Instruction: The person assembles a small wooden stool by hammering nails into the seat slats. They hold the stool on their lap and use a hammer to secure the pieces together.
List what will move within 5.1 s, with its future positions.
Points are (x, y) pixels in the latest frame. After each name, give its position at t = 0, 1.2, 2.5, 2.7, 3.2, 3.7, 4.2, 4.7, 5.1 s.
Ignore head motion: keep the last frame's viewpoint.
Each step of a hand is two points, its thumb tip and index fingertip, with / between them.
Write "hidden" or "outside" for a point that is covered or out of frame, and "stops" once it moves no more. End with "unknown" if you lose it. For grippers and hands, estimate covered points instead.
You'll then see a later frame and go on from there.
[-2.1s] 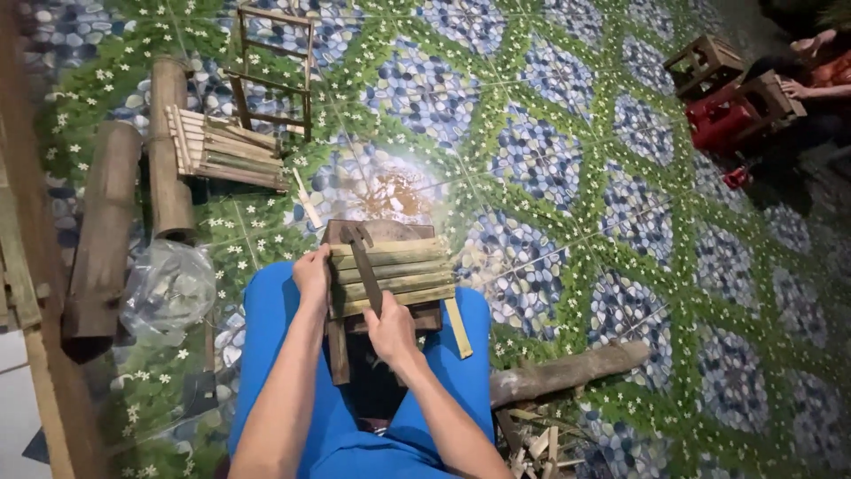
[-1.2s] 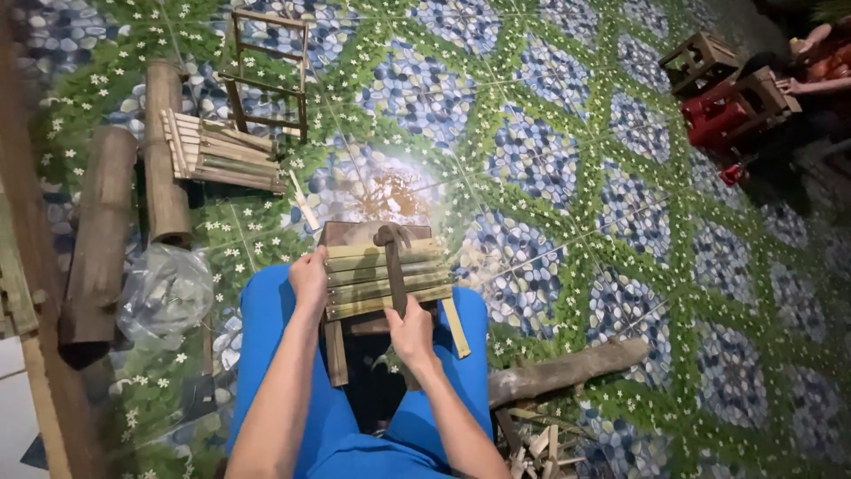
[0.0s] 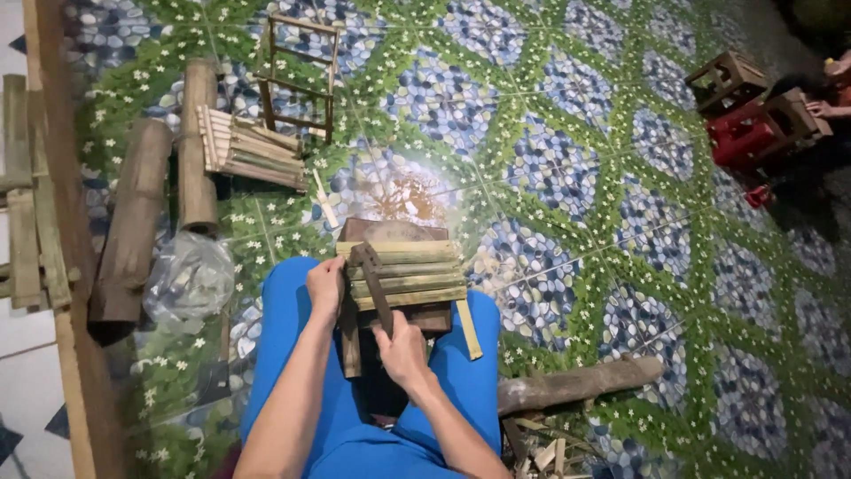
claw hammer with wooden handle: (380, 302) (385, 320) (406, 329) (406, 328) (404, 326) (380, 288) (385, 288) (385, 302) (384, 309)
left hand: (341, 260)/(345, 264) (341, 269)/(335, 285) (340, 244)/(333, 266) (342, 241)/(338, 263) (338, 242)/(333, 264) (341, 245)/(348, 256) (341, 247)/(347, 257) (341, 253)/(347, 263) (338, 249)/(329, 271)
right hand: (373, 332)/(383, 333) (380, 343)/(390, 349) (396, 348)/(399, 349) (397, 348)/(400, 349) (395, 345)/(399, 349) (378, 310)/(386, 311) (380, 308)/(388, 312) (379, 328)/(385, 326) (379, 333)/(385, 336)

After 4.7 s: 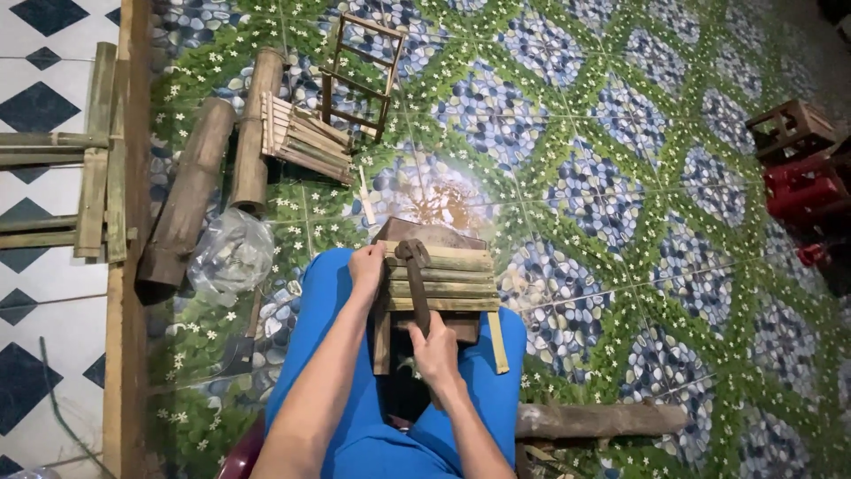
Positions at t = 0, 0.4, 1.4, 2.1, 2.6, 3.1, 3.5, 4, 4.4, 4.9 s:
claw hammer with wooden handle: (420, 303) (419, 310) (429, 328) (423, 328) (418, 326) (417, 332) (427, 336) (415, 346) (429, 344) (464, 343)
left hand: (381, 249)/(384, 260) (380, 244)/(370, 265) (386, 268)/(377, 270) (384, 268)/(385, 272) (381, 269)/(373, 271) (379, 269)/(379, 271) (380, 268)/(368, 282) (379, 277)/(376, 286) (389, 283)/(389, 281) (396, 283)/(394, 274)
right hand: (412, 327)/(417, 327) (411, 333)/(417, 337) (419, 346)/(424, 352) (413, 349)/(418, 343) (410, 350)/(418, 350) (410, 356)/(416, 355) (418, 358)/(423, 356) (411, 371)/(415, 364) (420, 367)/(422, 366) (450, 355)/(453, 366)

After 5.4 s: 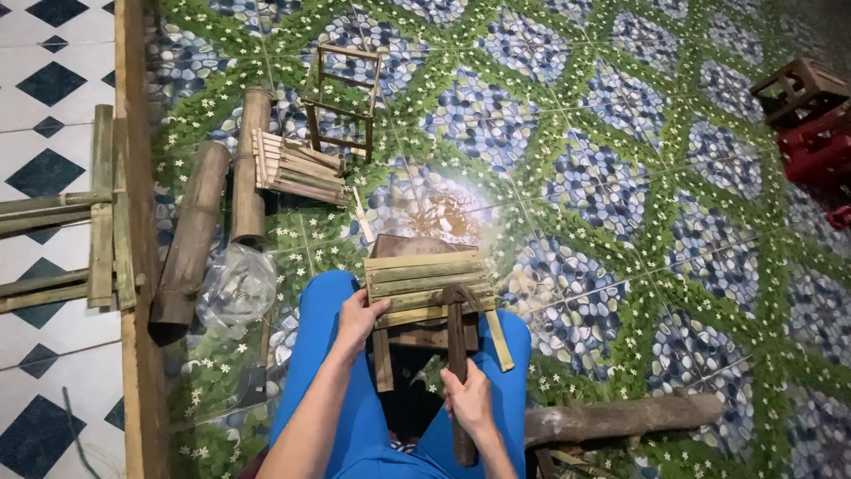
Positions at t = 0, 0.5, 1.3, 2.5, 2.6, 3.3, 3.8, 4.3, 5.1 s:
claw hammer with wooden handle: (456, 353) (473, 357) (496, 358) (490, 311) (492, 308) (496, 323) (496, 336) (502, 343) (507, 359)
left hand: (387, 301)/(384, 292) (386, 301)/(383, 290) (381, 297)/(382, 294) (455, 290)/(438, 258) stops
right hand: (444, 371)/(447, 375) (454, 367)/(459, 368) (480, 363)/(487, 372) (482, 319)/(484, 323) (481, 316)/(483, 321) (487, 333)/(488, 338) (484, 349)/(486, 354) (491, 358)/(493, 365) (495, 373)/(497, 373)

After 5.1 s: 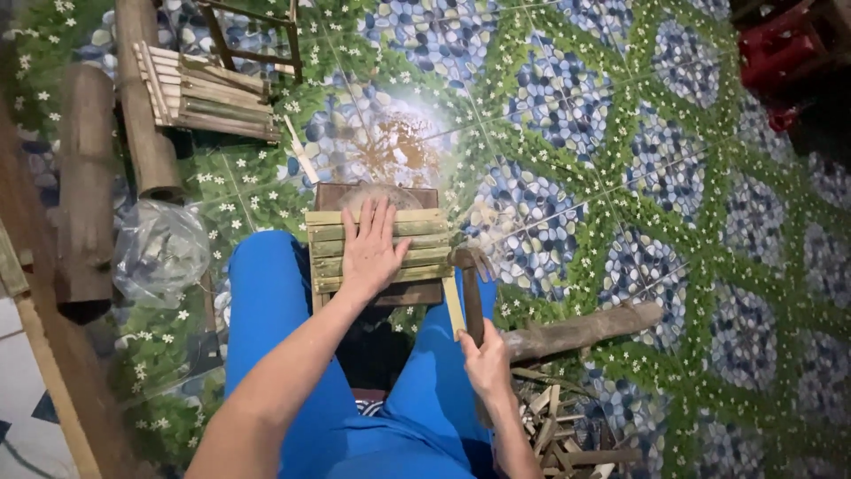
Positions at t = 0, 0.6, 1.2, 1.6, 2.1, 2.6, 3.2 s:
claw hammer with wooden handle: (473, 315) (476, 322) (476, 334) (484, 351) stops
left hand: (410, 240)/(393, 204) (410, 241)/(393, 204) (411, 240)/(395, 204) (422, 271)/(418, 256) (441, 274)/(437, 271) (441, 268)/(438, 269) (445, 264)/(444, 265)
right hand: (462, 331)/(464, 330) (464, 337)/(467, 326) (461, 344)/(466, 349) (467, 349)/(472, 358) (468, 355)/(473, 368) (468, 353)/(471, 364) (468, 352)/(472, 358)

